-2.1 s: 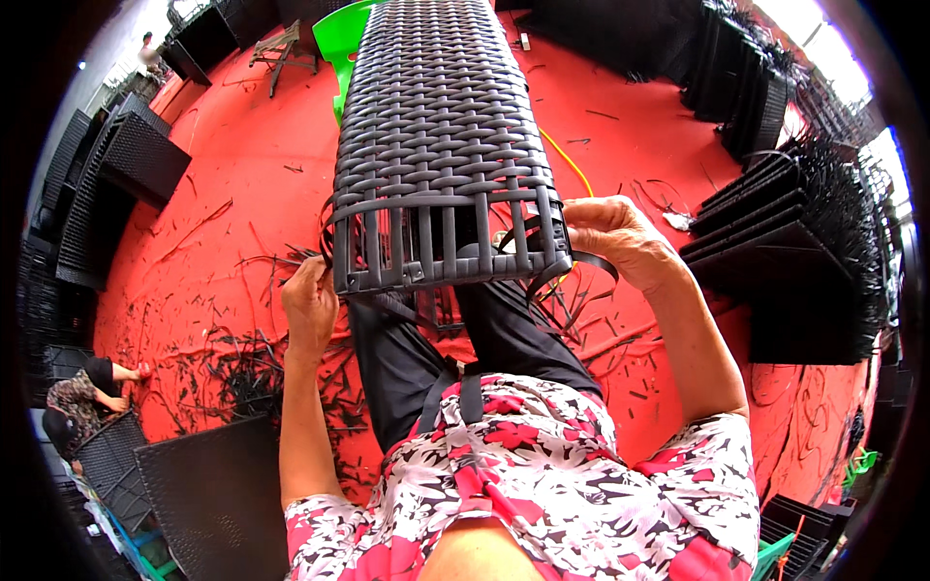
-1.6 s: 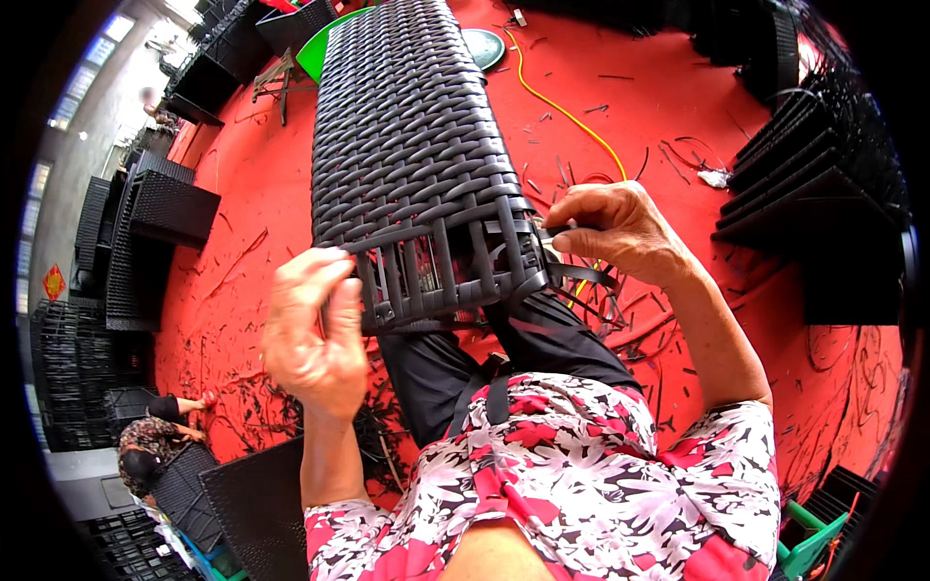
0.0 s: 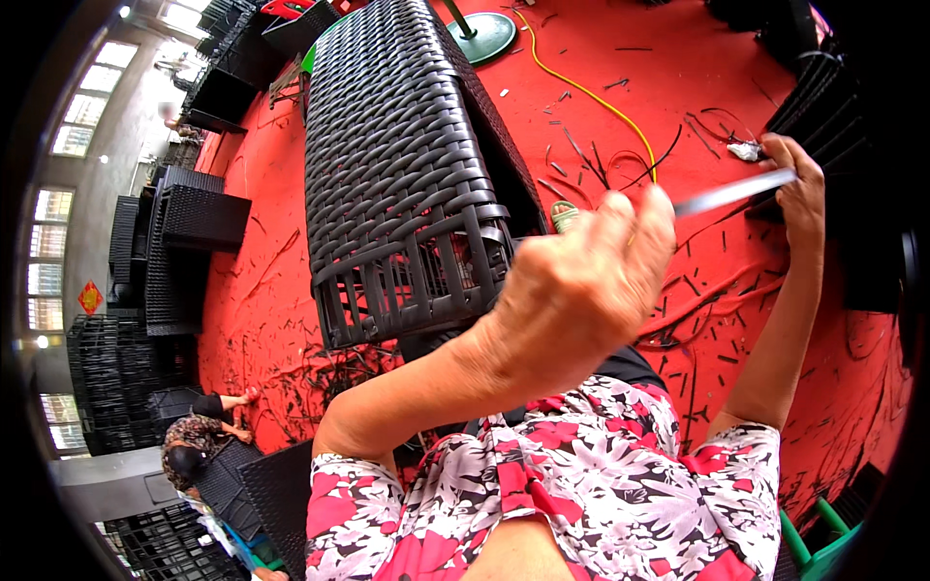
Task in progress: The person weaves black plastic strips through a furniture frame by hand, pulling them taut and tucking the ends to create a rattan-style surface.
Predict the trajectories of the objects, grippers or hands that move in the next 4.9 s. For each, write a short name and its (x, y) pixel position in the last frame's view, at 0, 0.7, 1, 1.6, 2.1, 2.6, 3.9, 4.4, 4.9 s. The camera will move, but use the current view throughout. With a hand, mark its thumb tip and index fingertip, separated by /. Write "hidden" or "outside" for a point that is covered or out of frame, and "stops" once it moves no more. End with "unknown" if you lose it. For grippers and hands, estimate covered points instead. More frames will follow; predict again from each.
long black plastic weaving strip: (697, 203) (679, 248) (764, 238) (652, 267) (674, 269) (708, 232) (548, 256) (495, 225) (489, 249)
left hand: (626, 253)/(645, 200) (712, 260)/(659, 166) (695, 316)/(700, 292) (664, 437)/(627, 394) (693, 237)/(689, 236) (665, 253)/(678, 282) (714, 313)/(725, 303) (413, 265)/(409, 250) (457, 259)/(456, 250)
right hand: (773, 142)/(766, 135) (670, 181)/(629, 112) (826, 100)/(823, 91) (727, 239)/(738, 234) (664, 370)/(670, 355) (750, 146)/(689, 153) (484, 227)/(468, 198) (531, 219)/(590, 215) (502, 242)/(543, 235)

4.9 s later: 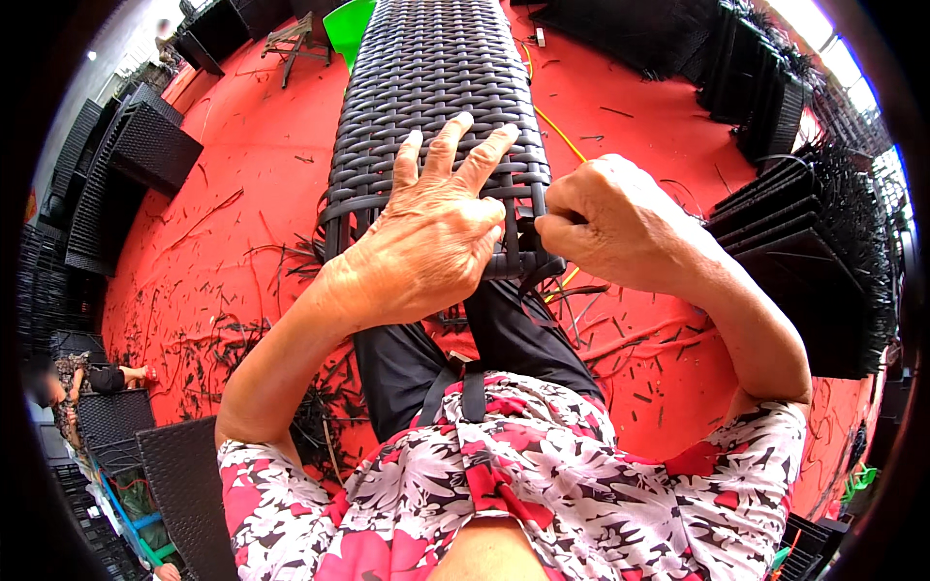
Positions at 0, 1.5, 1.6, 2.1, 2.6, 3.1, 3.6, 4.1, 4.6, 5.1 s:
long black plastic weaving strip: (532, 224) (471, 226) (466, 217) (419, 155) (425, 208) (408, 201) (353, 165) (380, 228) (369, 229) (338, 202)
left hand: (486, 228)/(483, 220) (435, 221)/(434, 211) (438, 214)/(434, 207) (399, 149)/(395, 152) (386, 232)/(388, 219) (389, 214)/(391, 209) (321, 167)/(307, 180) (358, 237)/(343, 227) (354, 232)/(344, 209) (260, 202)/(262, 199)
right hand: (554, 219)/(585, 226) (481, 214)/(491, 216) (490, 202)/(499, 202) (438, 170)/(425, 158) (456, 203)/(462, 187) (424, 189)/(418, 179) (382, 170)/(387, 176) (411, 220)/(412, 226) (390, 219)/(390, 216) (396, 218)/(407, 188)

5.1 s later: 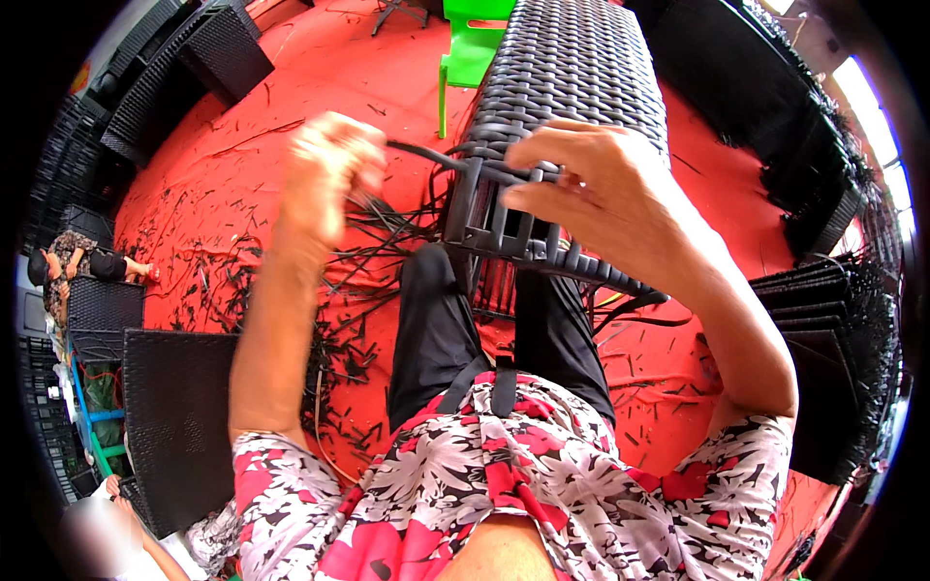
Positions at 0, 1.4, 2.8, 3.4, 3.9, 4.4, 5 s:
long black plastic weaving strip: (450, 163) (520, 205) (552, 201) (554, 211) (571, 216) (565, 213) (559, 211)
left hand: (356, 135)/(359, 133) (203, 179)/(200, 189) (281, 162)/(276, 175) (251, 177)/(248, 185) (276, 191)/(271, 200) (261, 174)/(257, 183) (245, 157)/(242, 165)
right hand: (523, 198)/(535, 175) (737, 243)/(743, 232) (715, 241)/(720, 222) (704, 276)/(704, 263) (708, 222)/(717, 227) (682, 305)/(694, 275) (678, 272)/(691, 265)

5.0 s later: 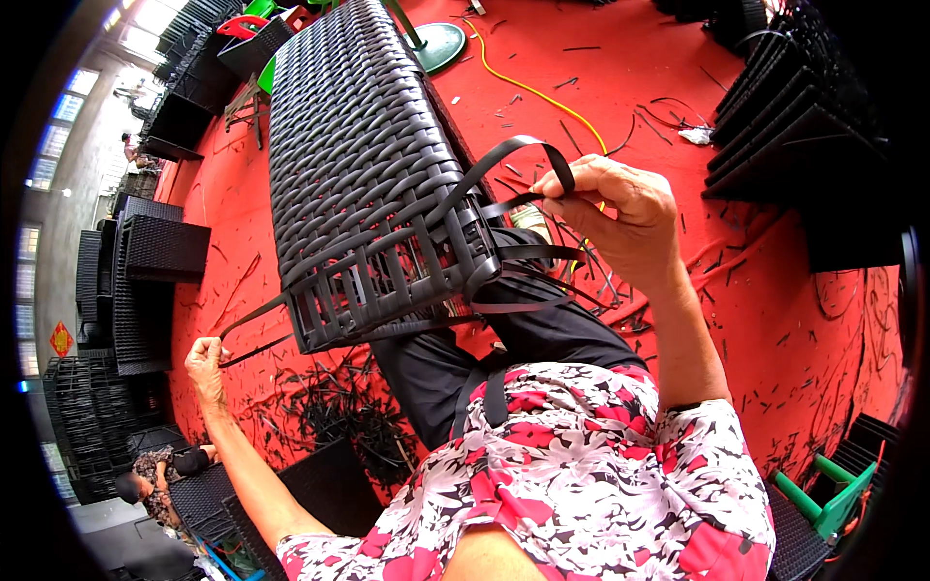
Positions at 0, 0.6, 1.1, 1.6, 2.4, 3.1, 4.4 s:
long black plastic weaving strip: (436, 216) (434, 216) (389, 237) (394, 239) (405, 236) (399, 240) (417, 204)
left hand: (216, 338)/(218, 344) (193, 342)/(185, 340) (290, 295)/(295, 294) (295, 305)/(292, 319) (232, 321)/(230, 340) (256, 301)/(246, 285) (479, 230)/(468, 199)
right hand: (545, 207)/(551, 190) (562, 165)/(518, 169) (570, 166)/(527, 198) (560, 166)/(516, 205) (511, 193)/(495, 215) (493, 198)/(480, 216) (541, 181)/(526, 152)

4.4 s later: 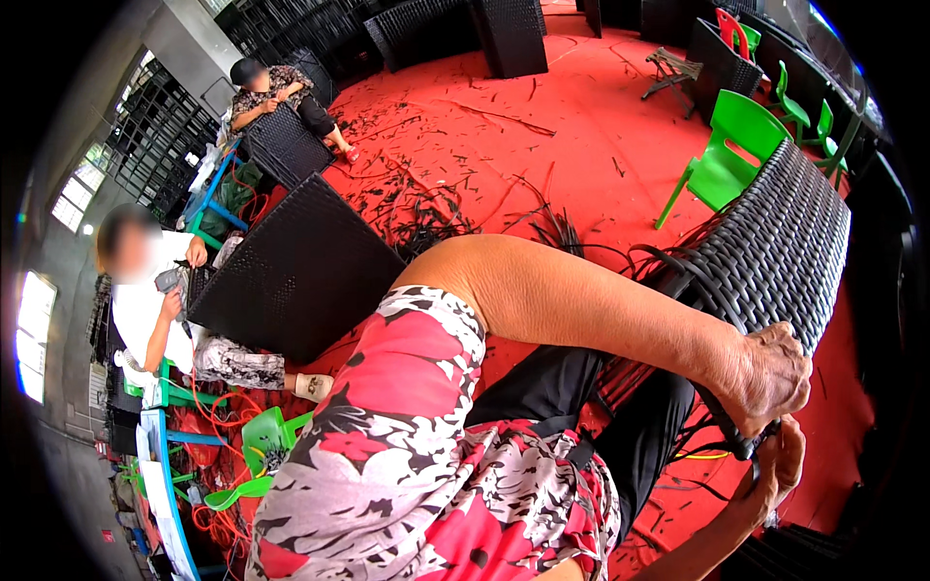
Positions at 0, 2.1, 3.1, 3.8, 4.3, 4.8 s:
long black plastic weaving strip: (744, 356) (760, 406) (724, 342) (733, 346) (728, 350) (729, 360)
left hand: (749, 426)/(763, 407) (749, 388)/(767, 391) (661, 244)/(655, 274) (632, 199)/(629, 224) (627, 199)/(626, 225) (630, 206)/(630, 232)
right hand: (769, 444)/(783, 425) (770, 438)/(748, 435) (779, 438)/(762, 429) (780, 421)/(763, 422) (769, 429)/(761, 426) (772, 436)/(761, 434)

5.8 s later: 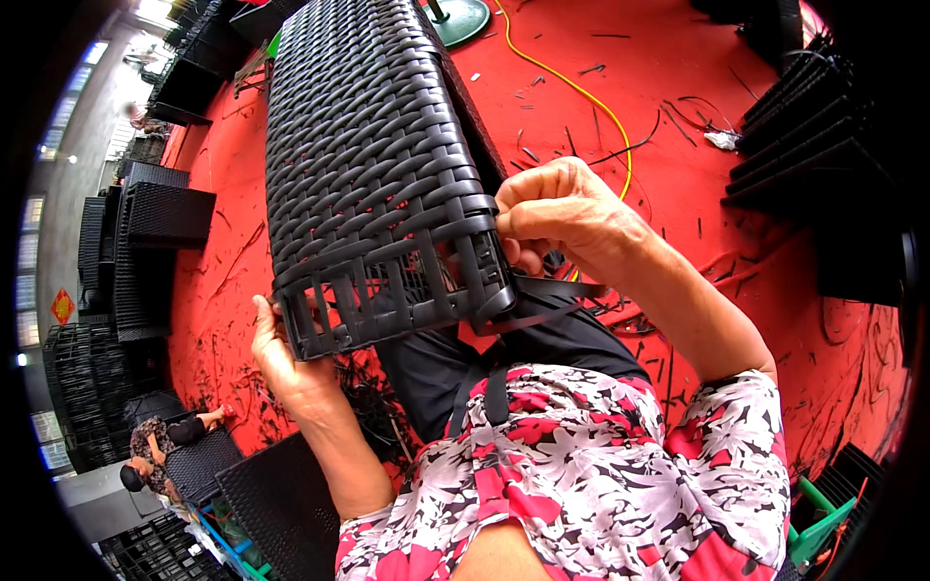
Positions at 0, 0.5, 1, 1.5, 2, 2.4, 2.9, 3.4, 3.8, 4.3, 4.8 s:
long black plastic weaving strip: (407, 244) (407, 240) (410, 239) (396, 243) (379, 250) (386, 246) (316, 254) (207, 214) (264, 200) (436, 134) (363, 162)
left hand: (254, 295)/(272, 294) (255, 289)/(272, 298) (259, 291)/(274, 304) (280, 312)/(286, 319) (278, 280)/(290, 280) (308, 275)/(315, 289) (247, 266)/(254, 257) (187, 354)/(206, 345) (221, 224)/(235, 238) (239, 309)/(244, 318) (255, 299)/(265, 309)
right hand: (506, 221)/(508, 244) (504, 194)/(498, 213) (501, 192)/(500, 216) (510, 211)/(517, 166) (523, 204)/(523, 177) (532, 198)/(532, 168) (489, 158)/(486, 114) (331, 30)/(322, 58) (126, 243)/(178, 172) outside (621, 46)/(605, 49)

